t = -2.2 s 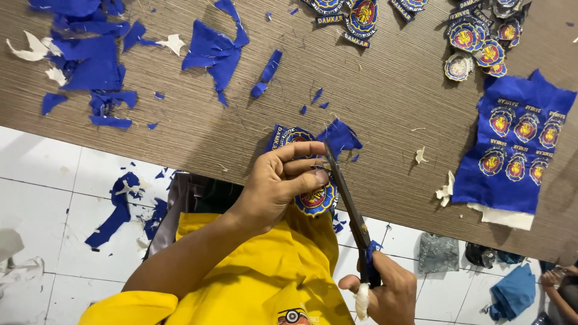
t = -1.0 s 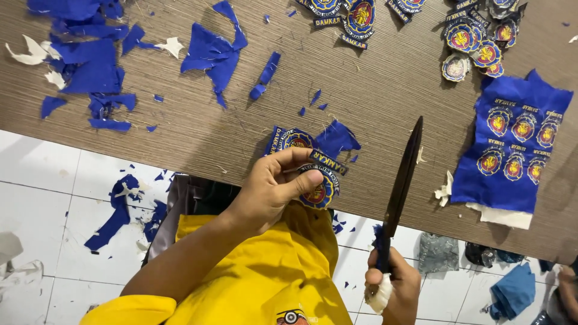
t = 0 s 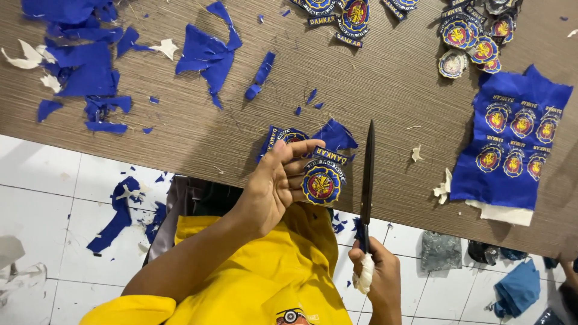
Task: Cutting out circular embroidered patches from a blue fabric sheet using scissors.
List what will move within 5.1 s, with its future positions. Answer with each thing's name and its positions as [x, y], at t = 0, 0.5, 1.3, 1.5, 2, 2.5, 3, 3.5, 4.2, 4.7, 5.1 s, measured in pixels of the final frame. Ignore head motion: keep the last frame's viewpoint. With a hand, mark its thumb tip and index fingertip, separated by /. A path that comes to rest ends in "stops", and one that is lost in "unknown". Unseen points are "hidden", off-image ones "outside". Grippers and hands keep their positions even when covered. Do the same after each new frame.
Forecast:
large black scissors: [366, 209] [368, 210] [357, 209] [357, 211] [362, 221] [339, 234] [336, 235] [333, 234] [348, 228] [367, 213] [447, 203]
trimmed round DAMKAR patch: [323, 180] [324, 182] [321, 195] [321, 195] [316, 186] [300, 180] [302, 189] [302, 187] [305, 176] [311, 181] [330, 212]
left hand: [281, 144]/[320, 144] [289, 149]/[323, 146] [323, 188]/[324, 168] [324, 188]/[322, 175] [316, 180]/[323, 170] [316, 183]/[314, 153] [319, 193]/[286, 161] [315, 189]/[283, 161] [308, 171]/[295, 156] [321, 198]/[320, 163] [335, 227]/[345, 191]
right hand: [349, 245]/[352, 255] [351, 242]/[352, 255] [344, 242]/[346, 253] [343, 243]/[345, 254] [371, 279]/[346, 270] [350, 296]/[332, 286] [350, 298]/[338, 294] [348, 304]/[340, 294] [364, 294]/[338, 280] [354, 285]/[345, 259] [341, 221]/[367, 221]

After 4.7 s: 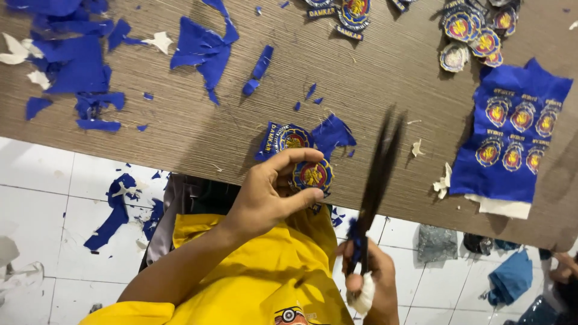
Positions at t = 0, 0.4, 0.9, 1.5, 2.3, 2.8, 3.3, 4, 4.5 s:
large black scissors: [368, 209] [450, 199] [393, 202] [379, 227] [379, 227] [419, 212] [454, 178] [418, 181] [346, 239]
trimmed round DAMKAR patch: [312, 179] [332, 209] [319, 192] [311, 184] [325, 181] [330, 201] [344, 203] [321, 187] [319, 170]
left hand: [323, 196]/[322, 160] [337, 225]/[347, 189] [320, 191]/[321, 150] [304, 180]/[298, 132] [309, 187]/[308, 143] [314, 200]/[319, 159] [315, 191]/[334, 183] [326, 197]/[326, 206] [323, 184]/[322, 171]
right hand: [357, 283]/[346, 256] [342, 218]/[368, 218] [360, 268]/[370, 227] [363, 258]/[409, 270] [367, 258]/[411, 270] [388, 246]/[386, 250] [357, 213]/[371, 219] [333, 220]/[344, 224] [362, 301]/[337, 266]

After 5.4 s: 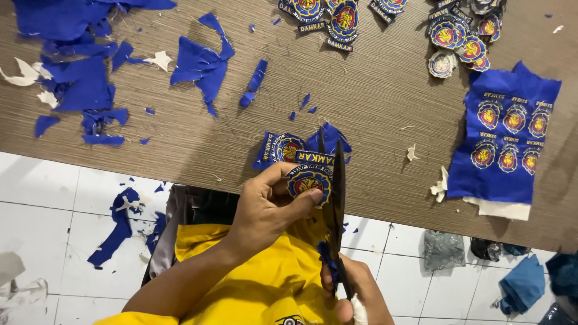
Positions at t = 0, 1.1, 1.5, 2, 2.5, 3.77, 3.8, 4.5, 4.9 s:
large black scissors: [335, 230] [331, 227] [332, 225] [332, 226] [331, 225] [336, 223] [336, 223] [460, 201] [435, 187]
trimmed round DAMKAR patch: [311, 181] [306, 188] [314, 193] [311, 197] [310, 199] [328, 207] [328, 206] [335, 210] [325, 210]
left hand: [318, 194]/[312, 180] [317, 191]/[314, 190] [323, 194]/[322, 195] [322, 199]/[321, 196] [319, 201]/[322, 192] [333, 204]/[334, 209] [334, 204]/[335, 207] [328, 211]/[324, 220] [292, 147]/[296, 141]
right hand: [351, 301]/[328, 287] [337, 301]/[322, 284] [342, 302]/[317, 279] [340, 296]/[316, 273] [340, 296]/[320, 284] [321, 299]/[304, 273] [321, 301]/[302, 271] [349, 222]/[367, 226] [344, 223]/[358, 225]

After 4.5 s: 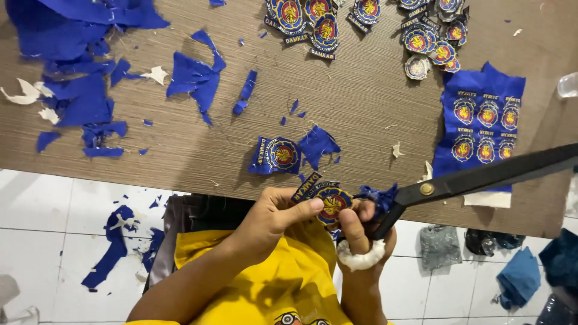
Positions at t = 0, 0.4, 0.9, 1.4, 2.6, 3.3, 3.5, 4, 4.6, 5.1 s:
large black scissors: [439, 187] [416, 176] [444, 180] [435, 172] [319, 215] [319, 215] [324, 204] [345, 188] [345, 185] [348, 181]
trimmed round DAMKAR patch: [327, 203] [318, 206] [350, 194] [336, 206] [279, 184] [274, 185] [282, 179] [283, 181] [281, 174] [238, 142]
left hand: [320, 203]/[317, 212] [284, 146]/[287, 141] [290, 198]/[298, 198] [317, 204]/[325, 183] [303, 181]/[301, 185] [300, 182]/[299, 183] [292, 171]/[301, 166] [250, 152]/[297, 161] [286, 177]/[267, 135] [246, 145]/[243, 141]
right hand: [341, 215]/[358, 217] [336, 216]/[350, 217] [344, 208]/[356, 210] [355, 208]/[369, 212] [335, 280]/[321, 269] [329, 278]/[326, 266] [327, 267]/[327, 254] [329, 223]/[349, 241] [329, 215]/[351, 235] [327, 211]/[353, 234]

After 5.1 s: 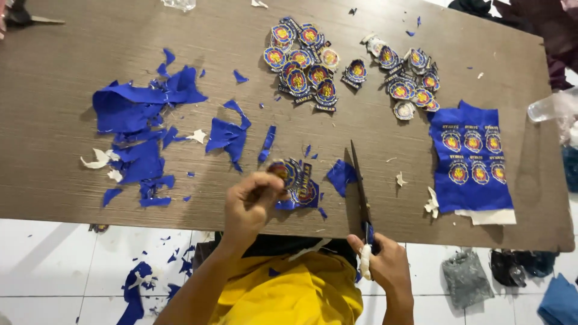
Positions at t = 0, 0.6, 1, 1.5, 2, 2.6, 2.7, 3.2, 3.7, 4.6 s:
large black scissors: [364, 209] [364, 213] [366, 214] [366, 199] [375, 199] [377, 142] [365, 140] [367, 149] [397, 152] [414, 143]
trimmed round DAMKAR patch: [289, 178] [285, 196] [305, 178] [320, 78] stops
blue fabric square with one patch: [302, 195] [302, 195] [302, 195] [302, 195] [326, 143] [347, 159] [339, 160] [342, 167] [348, 164] [343, 180]
left hand: [282, 184]/[280, 181] [283, 212]/[276, 182] [309, 180]/[304, 155] [315, 138]/[303, 120] [326, 140]/[321, 145] [342, 161]/[341, 156] [340, 158]/[340, 152] [339, 172]/[346, 156] [338, 167]/[339, 169] [332, 155]/[344, 152]
right hand: [350, 238]/[376, 258] [349, 239]/[370, 260] [357, 239]/[370, 259] [360, 231]/[381, 247] [366, 230]/[366, 239] [344, 178]/[353, 177] [333, 174]/[339, 169] [334, 181]/[345, 183] [359, 180]/[369, 184] [353, 176]/[368, 181]

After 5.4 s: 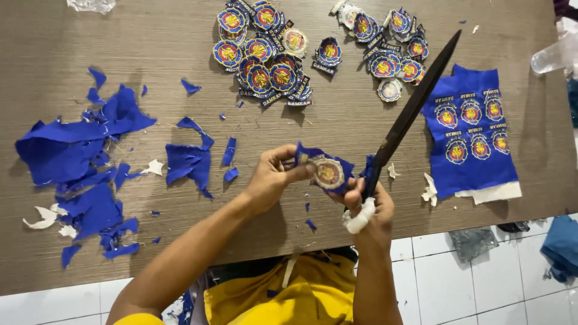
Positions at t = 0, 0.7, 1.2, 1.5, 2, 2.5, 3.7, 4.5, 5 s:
large black scissors: [392, 143] [389, 201] [332, 229] [333, 221] [334, 218] [333, 219] [332, 220] [337, 229] [338, 224]
blue fabric square with one patch: [325, 170] [305, 140] [303, 143] [310, 148] [305, 155] [308, 158] [309, 157] [316, 151] [313, 149]
left hand: [318, 170]/[315, 154] [302, 157]/[304, 152] [306, 163]/[306, 152] [307, 163]/[299, 148] [311, 172]/[295, 158] [315, 176]/[295, 163] [315, 176]/[291, 166] [306, 166]/[313, 160] [305, 162]/[306, 153]
right hand: [361, 181]/[358, 186] [376, 244]/[369, 239] [352, 280]/[338, 279] [348, 274]/[335, 268] [348, 273]/[338, 268] [345, 271]/[335, 271] [337, 266]/[330, 271] [352, 272]/[333, 278] [352, 271]/[344, 272]

